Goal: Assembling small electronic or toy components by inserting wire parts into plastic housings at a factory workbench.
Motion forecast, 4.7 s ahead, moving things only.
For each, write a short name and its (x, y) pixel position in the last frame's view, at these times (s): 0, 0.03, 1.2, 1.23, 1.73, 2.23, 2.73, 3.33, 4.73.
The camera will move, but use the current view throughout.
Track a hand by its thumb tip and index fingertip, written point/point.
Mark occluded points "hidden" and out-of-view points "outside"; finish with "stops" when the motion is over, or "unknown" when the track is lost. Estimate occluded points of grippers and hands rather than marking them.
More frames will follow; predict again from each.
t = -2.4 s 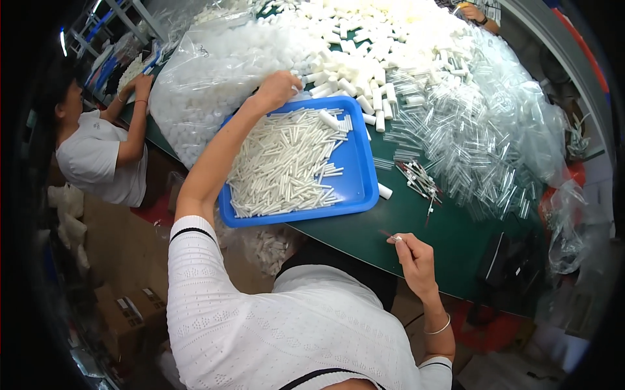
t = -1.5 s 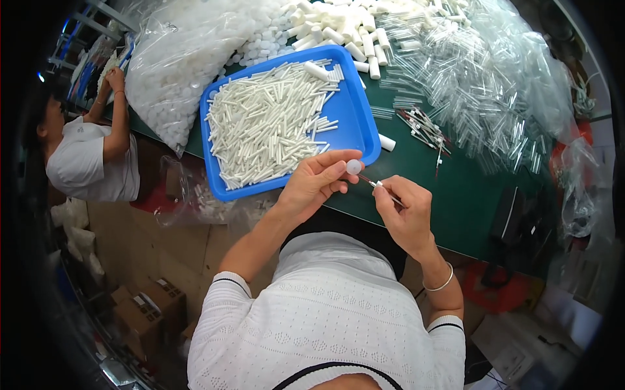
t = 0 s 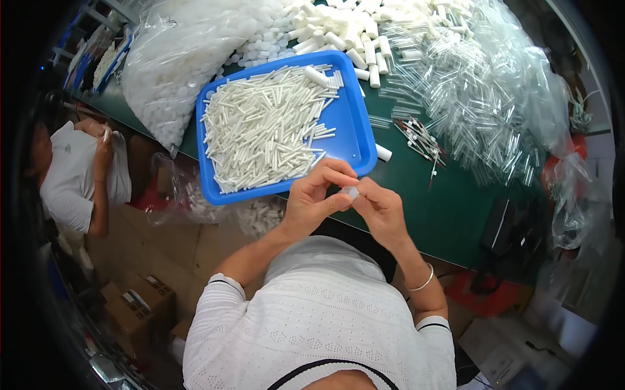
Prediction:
metal pin with red wires and white collar: hidden hidden (399, 154) (399, 154) (370, 175) (398, 167) hidden hidden hidden
small translucent round cap: (352, 193) (352, 194) (414, 153) (413, 153) (410, 162) (407, 169) (389, 163) (386, 183) hidden
thin white sleeve: hidden hidden (361, 157) (361, 158) (362, 173) (387, 159) (366, 164) (364, 187) hidden
white foam cylinder: (316, 76) (316, 76) (316, 76) (316, 76) (316, 76) (319, 80) (368, 169) (367, 184) (394, 203)
left hand: (350, 202)/(354, 187) (350, 202)/(354, 186) (355, 159)/(358, 149) (356, 162)/(360, 153) (354, 177)/(358, 171) (313, 81)/(323, 69) (359, 176)/(366, 167) (351, 192)/(353, 186) (376, 207)/(385, 193)
right hand: (355, 197)/(349, 195) (356, 197)/(349, 193) (418, 160)/(408, 141) (417, 160)/(406, 142) (376, 173)/(370, 174) (404, 176)/(401, 157) (395, 166)/(378, 152) (392, 187)/(376, 171) (394, 213)/(397, 197)

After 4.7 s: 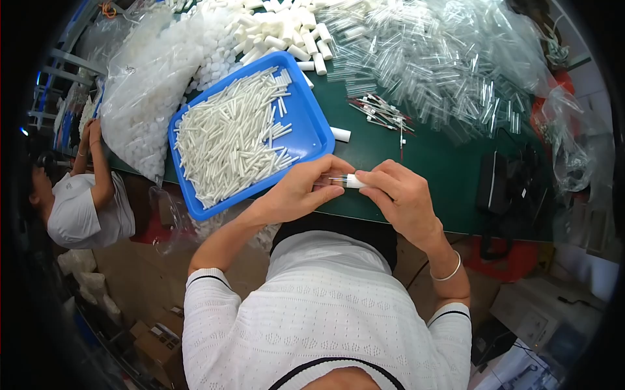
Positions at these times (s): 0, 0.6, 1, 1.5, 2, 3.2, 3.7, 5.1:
small translucent round cap: hidden (354, 192) (353, 191) (352, 190) (344, 178) hidden hidden hidden
white foam cylinder: (356, 181) (343, 192) (337, 192) (339, 191) (339, 196) hidden hidden hidden
clear plastic tube: (334, 180) (339, 192) (335, 191) (336, 192) (339, 197) hidden hidden hidden
metal pin with red wires and white collar: (402, 141) (402, 141) (402, 141) (402, 141) (402, 141) (407, 135) (394, 155) (370, 156)
left hand: (343, 190)/(351, 174) (341, 190)/(339, 193) (346, 202)/(341, 188) (345, 200)/(342, 196) (330, 176)/(348, 207) (271, 147)/(272, 145) (295, 102)/(293, 100) (349, 170)/(354, 157)
right hand: (364, 192)/(361, 175) (355, 196)/(358, 191) (355, 196)/(353, 185) (354, 199)/(349, 185) (343, 220)/(354, 177) (416, 136)/(414, 132) (396, 156)/(391, 152) (366, 163)/(365, 161)

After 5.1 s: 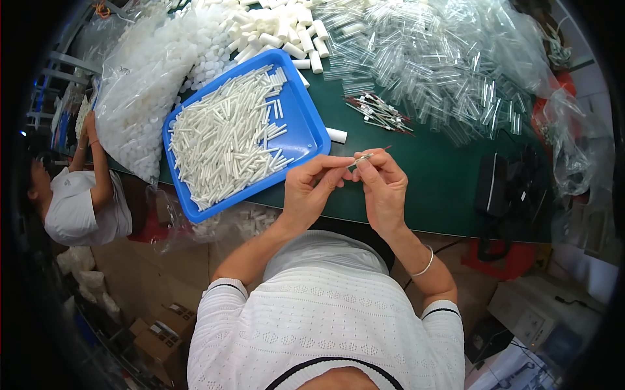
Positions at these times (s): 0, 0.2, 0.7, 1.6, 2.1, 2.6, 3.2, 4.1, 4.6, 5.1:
metal pin with red wires and white collar: (365, 158) (364, 160) (364, 167) (407, 164) (353, 157) (307, 169) (332, 186) (332, 191) (323, 185) hidden
small translucent round cap: hidden hidden hidden hidden hidden (303, 169) (307, 172) (307, 177) (316, 182) (323, 187)
left hand: (344, 173)/(349, 160) (344, 169)/(348, 159) (352, 170)/(355, 169) (260, 83)/(261, 77) (210, 72)/(208, 68) (298, 173)/(304, 157) (296, 173)/(309, 158) (299, 180)/(308, 164) (308, 186)/(315, 169) (320, 196)/(322, 178)
right hand: (362, 166)/(360, 163) (362, 168)/(360, 165) (368, 172)/(368, 170) (405, 167)/(404, 168) (359, 159)/(352, 158) (311, 173)/(305, 178) (333, 189)/(339, 192) (335, 192)/(341, 195) (327, 189)/(330, 187) (327, 192)/(323, 190)

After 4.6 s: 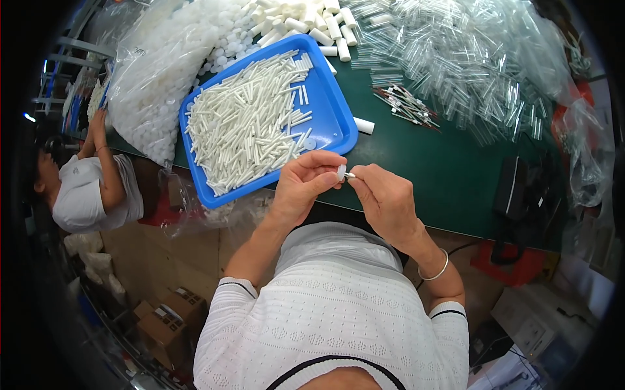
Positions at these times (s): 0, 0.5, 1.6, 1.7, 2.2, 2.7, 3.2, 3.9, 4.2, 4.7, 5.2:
metal pin with red wires and white collar: (351, 175) hidden (407, 164) (401, 167) hidden hidden hidden hidden (387, 192) hidden hidden
small translucent round cap: (342, 173) (348, 178) (412, 159) (406, 161) (391, 166) hidden hidden (382, 190) (375, 190) (379, 197) hidden
white foam cylinder: (364, 126) (364, 126) (384, 167) (379, 168) (371, 166) (407, 154) (408, 166) (373, 190) (363, 189) (368, 198) (306, 220)
clear plastic tube: hidden hidden hidden hidden hidden hidden (381, 160) (369, 189) (360, 188) (364, 197) (305, 219)
left hand: (333, 176)/(341, 158) (345, 187)/(348, 168) (376, 174)/(380, 160) (369, 174)/(373, 161) (365, 174)/(370, 151) (389, 86)/(388, 79) (381, 167)/(393, 155) (371, 186)/(373, 192) (368, 192)/(363, 189) (372, 205)/(371, 198) (302, 216)/(314, 211)
right hand: (352, 181)/(356, 178) (351, 183)/(347, 181) (424, 163)/(406, 152) (419, 163)/(399, 154) (389, 171)/(388, 155) (406, 163)/(414, 152) (411, 177)/(415, 161) (386, 194)/(386, 186) (379, 194)/(377, 184) (379, 201)/(379, 189) (417, 134)/(418, 120)

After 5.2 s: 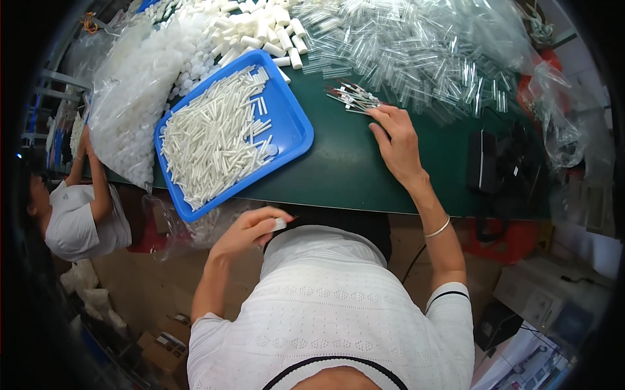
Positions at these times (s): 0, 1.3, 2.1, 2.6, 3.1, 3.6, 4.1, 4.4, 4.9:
metal pin with red wires and white collar: hidden (390, 148) (331, 164) (341, 176) (334, 181) (328, 177) (335, 162) (339, 152) (347, 135)
small translucent round cap: hidden hidden (303, 140) (309, 161) (308, 162) (320, 175) (324, 177) (330, 175) (364, 131)
left hand: (275, 221)/(286, 216) (278, 110)/(277, 101) (299, 146)/(304, 131) (299, 164)/(312, 148) (298, 167)/(310, 152) (316, 184)/(321, 167) (318, 189)/(323, 167) (267, 106)/(259, 106) (309, 153)/(313, 141)
right hand: (373, 126)/(371, 112) (380, 153)/(368, 147) (335, 171)/(328, 175) (341, 179)/(342, 184) (337, 184)/(339, 186) (327, 181)/(328, 179) (328, 182)/(323, 180) (333, 178)/(323, 168) (369, 136)/(358, 120)

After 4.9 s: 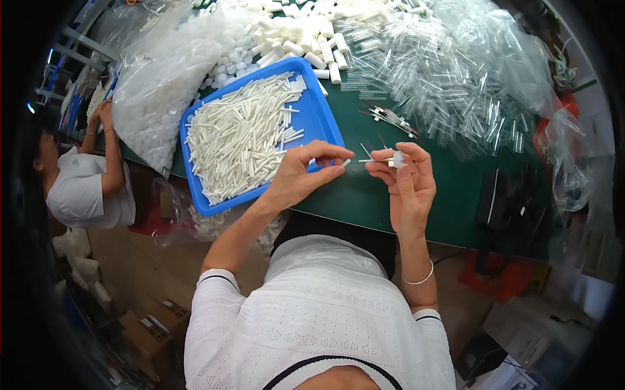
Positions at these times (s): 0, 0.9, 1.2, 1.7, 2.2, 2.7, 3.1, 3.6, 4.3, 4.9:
metal pin with red wires and white collar: (383, 160) (399, 174) (397, 181) (413, 184) hidden hidden hidden hidden hidden hidden
small translucent round cap: (398, 159) (405, 176) (403, 180) (420, 184) (390, 172) (375, 184) hidden hidden (380, 204) (367, 205)
thin white sleeve: (346, 163) (386, 168) (383, 175) (400, 176) (377, 162) (353, 187) hidden hidden hidden hidden
white foam cylinder: hidden hidden hidden (357, 87) (362, 177) (355, 182) (366, 177) (400, 171) (364, 203) (351, 203)
left hand: (341, 169)/(346, 158) (351, 136)/(358, 114) (324, 99)/(329, 88) (361, 97)/(352, 84) (357, 187)/(364, 171) (347, 190)/(354, 171) (351, 147)/(355, 138) (365, 154)/(369, 140) (356, 205)/(359, 204) (358, 212)/(356, 201)
right hand: (403, 164)/(394, 147) (397, 178)/(395, 171) (401, 183)/(397, 174) (419, 186)/(413, 177) (400, 173)/(383, 166) (369, 191)/(370, 175) (372, 187)/(378, 175) (402, 182)/(402, 165) (377, 213)/(380, 193) (370, 210)/(367, 197)

